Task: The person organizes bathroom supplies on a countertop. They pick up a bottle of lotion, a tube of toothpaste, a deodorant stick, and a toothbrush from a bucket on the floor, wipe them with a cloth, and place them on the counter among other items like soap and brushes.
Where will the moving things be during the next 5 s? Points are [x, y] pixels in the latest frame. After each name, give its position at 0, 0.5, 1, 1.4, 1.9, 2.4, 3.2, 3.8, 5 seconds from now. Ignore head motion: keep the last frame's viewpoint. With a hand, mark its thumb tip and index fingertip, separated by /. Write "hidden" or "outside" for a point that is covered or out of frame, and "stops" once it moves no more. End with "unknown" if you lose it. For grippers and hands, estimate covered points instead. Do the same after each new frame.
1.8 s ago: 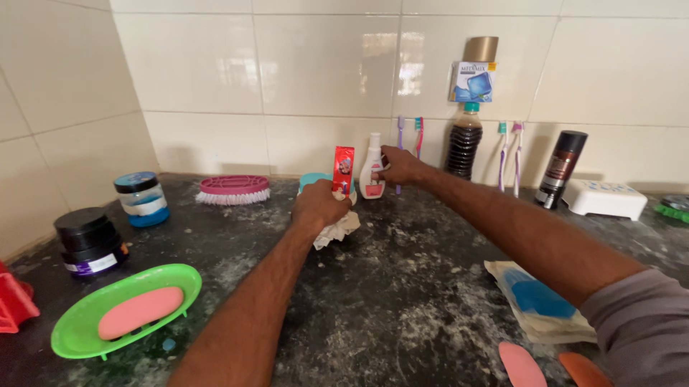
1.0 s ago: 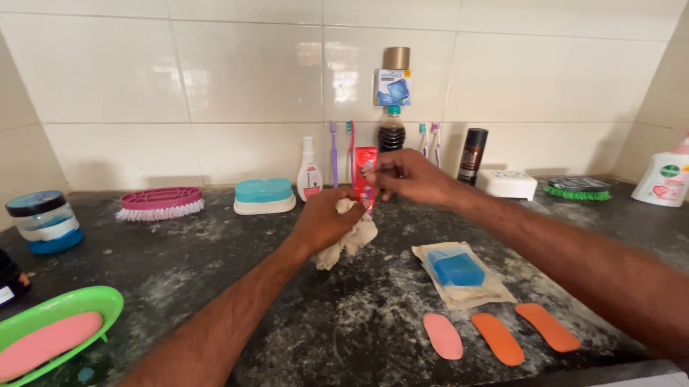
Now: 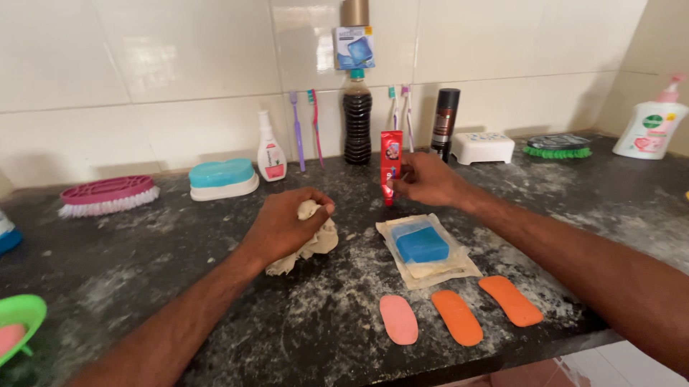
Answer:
off-white cloth: [310, 239] [317, 233] [324, 237] [321, 236] [236, 214] [232, 210] [345, 213] [363, 217] [366, 220]
left hand: [330, 210]/[327, 206] [345, 234]/[329, 210] [342, 230]/[336, 214] [340, 227]/[335, 212] [248, 207]/[255, 175] [242, 203]/[243, 174] [367, 196]/[356, 184] [386, 198]/[373, 193] [387, 201]/[375, 198]
right hand: [393, 184]/[388, 173] [393, 183]/[389, 178] [396, 193]/[391, 183] [393, 190]/[390, 184] [391, 189]/[390, 182] [392, 192]/[391, 182] [382, 195]/[378, 182] [389, 198]/[384, 190] [387, 201]/[386, 191]

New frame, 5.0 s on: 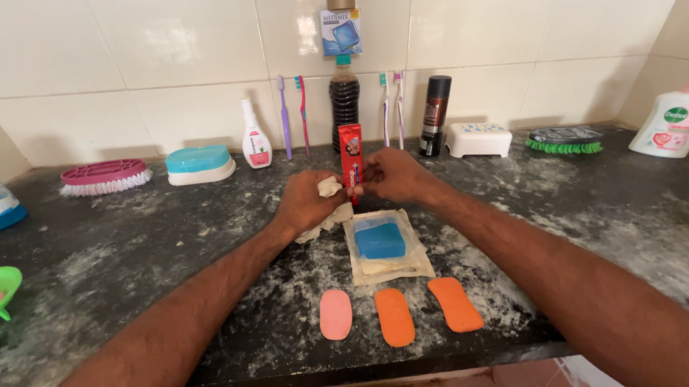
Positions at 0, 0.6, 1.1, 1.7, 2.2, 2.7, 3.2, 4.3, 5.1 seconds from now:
left hand: [351, 193]/[343, 190] [351, 189]/[346, 185] [351, 190]/[345, 186] [350, 190]/[344, 185] [353, 188]/[344, 182] [348, 179]/[343, 174] [343, 172]/[338, 167] [346, 180]/[339, 175] [348, 185]/[342, 177]
right hand: [353, 194]/[356, 183] [357, 184]/[361, 182] [357, 183]/[361, 182] [356, 183]/[359, 182] [357, 190]/[361, 181] [357, 182]/[363, 175] [357, 180]/[360, 174] [355, 180]/[357, 174] [352, 189]/[357, 181]

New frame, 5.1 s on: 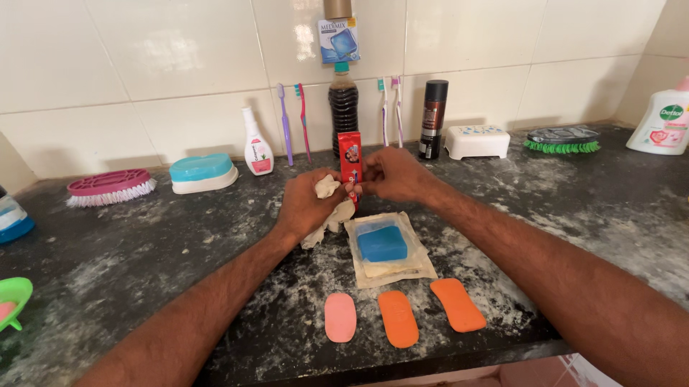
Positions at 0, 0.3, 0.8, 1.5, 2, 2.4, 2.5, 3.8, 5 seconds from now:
right hand: [354, 193]/[360, 185] [356, 195]/[359, 186] [356, 197]/[359, 187] [358, 197]/[360, 189] [356, 199]/[359, 188] [357, 199]/[359, 191] [358, 202]/[361, 192] [358, 196]/[360, 187] [358, 177]/[364, 172]

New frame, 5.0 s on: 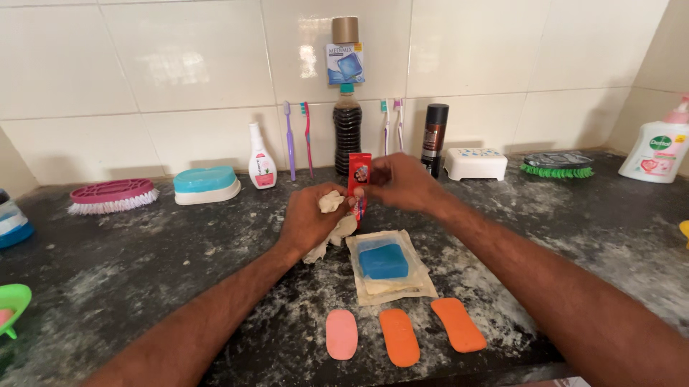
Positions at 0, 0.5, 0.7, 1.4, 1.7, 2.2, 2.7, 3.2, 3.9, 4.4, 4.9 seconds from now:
red toothpaste tube: [358, 186] [357, 189] [357, 189] [358, 185] [383, 152] [354, 149] [349, 146] [350, 146] [353, 145] [347, 142] [347, 142]
off-white cloth: [336, 228] [335, 230] [335, 230] [335, 226] [323, 220] [324, 229] [325, 226] [326, 225] [328, 224] [331, 220] [310, 224]
left hand: [354, 202]/[349, 194] [353, 202]/[348, 195] [353, 202]/[347, 196] [351, 200]/[347, 192] [338, 196]/[332, 188] [341, 214]/[333, 206] [339, 217]/[331, 208] [339, 217]/[332, 209] [341, 215]/[335, 207] [338, 205]/[336, 196] [278, 163]/[315, 156]
right hand: [359, 192]/[365, 187] [358, 176]/[368, 178] [357, 175]/[369, 179] [357, 199]/[361, 190] [381, 165]/[387, 161] [361, 159]/[363, 153] [354, 158]/[357, 154] [357, 163]/[359, 160] [359, 162]/[362, 158] [375, 142]/[378, 131] [302, 265]/[283, 194]

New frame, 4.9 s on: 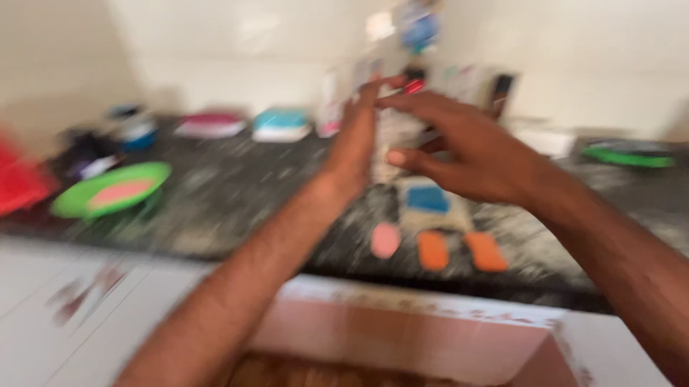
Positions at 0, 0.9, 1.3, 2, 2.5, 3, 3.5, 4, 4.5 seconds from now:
off-white cloth: [389, 145] outside outside outside outside outside outside [160, 175] [221, 177]
small white bottle with red cap: hidden outside outside outside outside outside outside [223, 180] [240, 100]
left hand: [374, 86]/[402, 86] outside outside outside unknown
right hand: [395, 159]/[385, 103] outside outside outside outside outside outside [209, 201]/[228, 136] [231, 103]/[242, 91]

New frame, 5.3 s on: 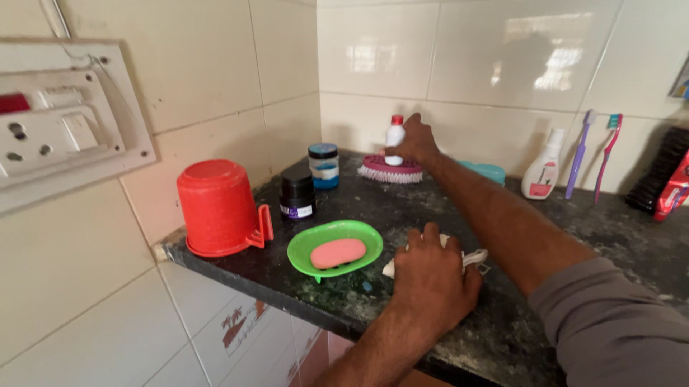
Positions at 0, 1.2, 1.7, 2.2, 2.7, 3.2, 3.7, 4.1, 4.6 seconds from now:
off-white cloth: [444, 256] hidden hidden outside outside outside outside outside outside
left hand: [473, 272]/[446, 256] [481, 256]/[467, 252] unknown

